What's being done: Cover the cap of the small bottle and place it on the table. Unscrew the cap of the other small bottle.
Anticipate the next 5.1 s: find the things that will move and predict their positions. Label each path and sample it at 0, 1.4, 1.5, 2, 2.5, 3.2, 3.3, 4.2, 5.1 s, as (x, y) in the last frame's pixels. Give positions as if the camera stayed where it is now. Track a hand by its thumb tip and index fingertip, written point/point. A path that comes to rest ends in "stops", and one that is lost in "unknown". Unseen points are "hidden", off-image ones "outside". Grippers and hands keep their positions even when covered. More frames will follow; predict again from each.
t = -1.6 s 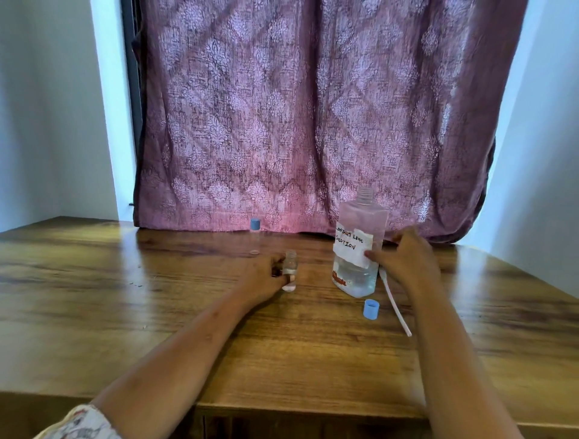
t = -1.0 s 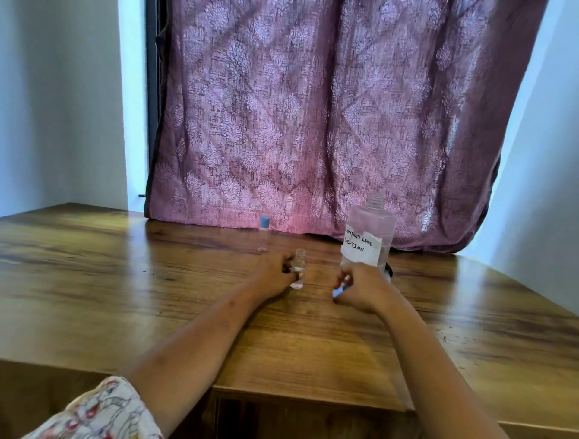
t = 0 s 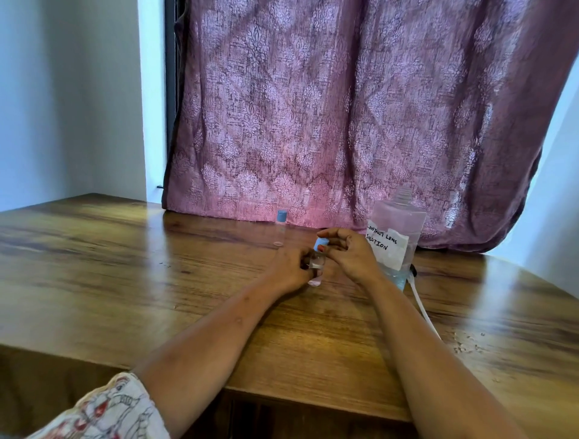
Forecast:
small clear bottle: (317, 268) (317, 268) (317, 268) (316, 268) (316, 267) (316, 241) stops
small blue cap: (321, 244) (320, 247) (319, 246) (320, 245) (319, 246) (320, 225) (317, 223) stops
left hand: (320, 270)/(316, 259) (316, 269)/(316, 256) (316, 270)/(317, 255) (316, 269)/(316, 260) (313, 281)/(313, 251) (284, 246)/(289, 236) (281, 248)/(286, 238) (286, 252)/(289, 240) (270, 243)/(274, 232)
right hand: (318, 250)/(316, 237) (348, 222)/(340, 224) (329, 237)/(328, 224) (316, 251)/(313, 235) (303, 275)/(315, 256) (308, 245)/(314, 237) (309, 243)/(311, 235) (302, 238)/(314, 229) (297, 211)/(292, 195)

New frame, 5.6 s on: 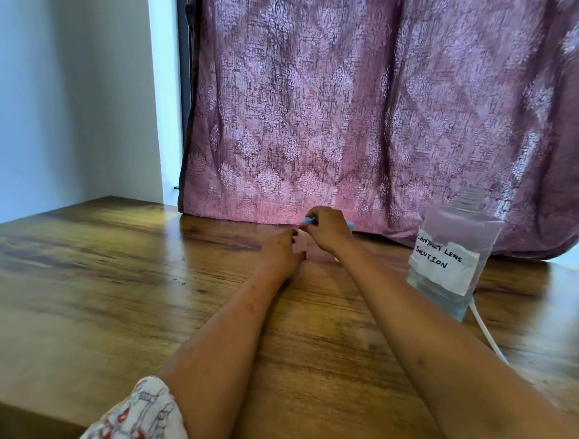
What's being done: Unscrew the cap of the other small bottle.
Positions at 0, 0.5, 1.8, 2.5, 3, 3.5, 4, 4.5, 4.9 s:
small clear bottle: (303, 241) (364, 281) (360, 298) (360, 297) (351, 293) (349, 289) (342, 288) stops
small blue cap: (308, 221) (375, 250) (370, 273) (371, 267) (361, 268) (360, 253) (373, 277) (370, 296) (370, 293)
left hand: (307, 252)/(297, 232) (382, 296)/(375, 266) (360, 310)/(359, 284) (359, 308)/(361, 276) (352, 305)/(352, 280) (351, 306)/(352, 280) (349, 300)/(344, 278) stops
right hand: (302, 223)/(306, 218) (361, 246)/(382, 256) (373, 258)/(363, 253) (352, 268)/(364, 266) (365, 271)/(345, 253) (345, 258)/(346, 248) (364, 282)/(367, 267) (364, 283)/(374, 269) (422, 253)/(503, 215)

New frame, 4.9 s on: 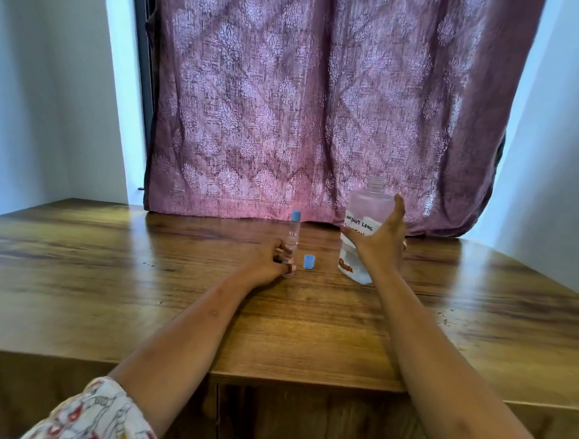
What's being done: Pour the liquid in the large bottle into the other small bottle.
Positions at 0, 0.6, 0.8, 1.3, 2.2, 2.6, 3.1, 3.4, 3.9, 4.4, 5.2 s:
large labelled clear bottle: (366, 233) (349, 231) (352, 236) (354, 248) (356, 246) (356, 245) (356, 244) (355, 242) stops
right hand: (343, 226)/(396, 195) (330, 237)/(355, 198) (337, 248)/(347, 204) (342, 254)/(333, 213) (349, 262)/(332, 224) (343, 255)/(330, 215) (351, 254)/(330, 217) (352, 257)/(331, 219) (352, 256)/(329, 217) (352, 254)/(327, 217) (351, 251)/(328, 217)

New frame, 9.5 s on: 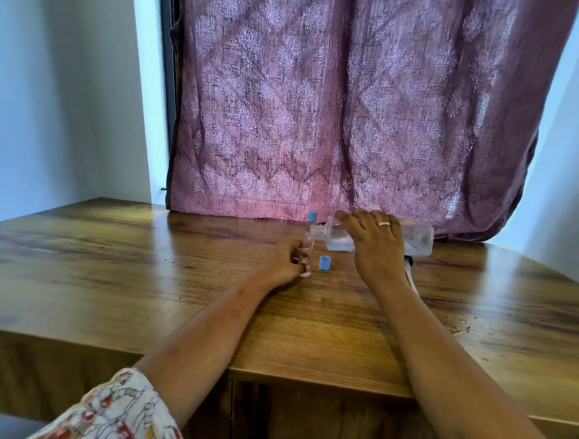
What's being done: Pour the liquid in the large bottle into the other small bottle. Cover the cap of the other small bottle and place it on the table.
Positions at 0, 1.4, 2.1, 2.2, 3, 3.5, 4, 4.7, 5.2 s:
small blue cap: (325, 262) (325, 262) (325, 262) (325, 262) (325, 262) (325, 262) (325, 262) (321, 263) (328, 236)
left hand: (309, 267)/(302, 244) (311, 266)/(304, 245) (309, 267)/(303, 244) (310, 267)/(306, 247) (312, 266)/(300, 241) (309, 266)/(302, 240) (308, 269)/(305, 247) (284, 258)/(291, 249) (295, 254)/(291, 252)
right hand: (369, 247)/(343, 215) (368, 247)/(343, 214) (369, 248)/(344, 216) (369, 247)/(343, 216) (371, 251)/(345, 216) (356, 232)/(383, 194) (354, 224)/(393, 200) (322, 250)/(319, 251) (323, 241)/(319, 234)

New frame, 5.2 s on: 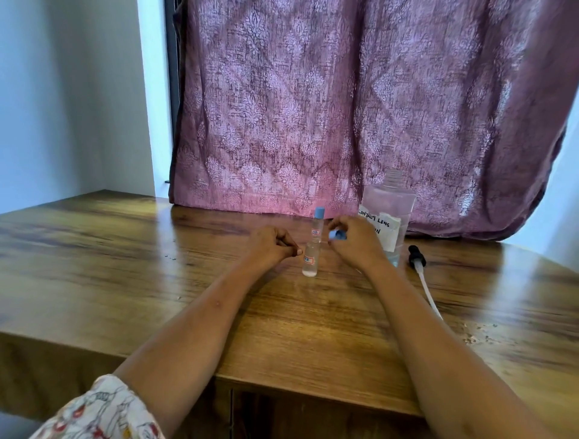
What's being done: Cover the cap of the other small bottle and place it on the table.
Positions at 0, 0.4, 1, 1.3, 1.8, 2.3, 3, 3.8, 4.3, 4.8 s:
small clear bottle: (310, 259) (311, 258) (311, 259) (311, 259) (311, 260) (311, 260) (311, 259) (286, 235) (289, 227) (291, 227)
small blue cap: (337, 234) (324, 223) (315, 235) (317, 235) (315, 236) (314, 237) (315, 236) (288, 215) (291, 208) (293, 210)
left hand: (301, 253)/(296, 251) (314, 259)/(306, 236) (316, 255)/(312, 244) (316, 255)/(311, 244) (315, 257)/(308, 245) (315, 256)/(307, 245) (316, 255)/(306, 245) (292, 232)/(283, 226) (292, 226)/(285, 215) (268, 238)/(263, 221)
right hand: (331, 240)/(326, 232) (319, 225)/(328, 219) (317, 237)/(304, 225) (305, 242)/(313, 224) (336, 223)/(336, 218) (344, 213)/(336, 210) (312, 238)/(313, 213) (317, 253)/(310, 240) (306, 255)/(324, 231) (307, 262)/(314, 245)

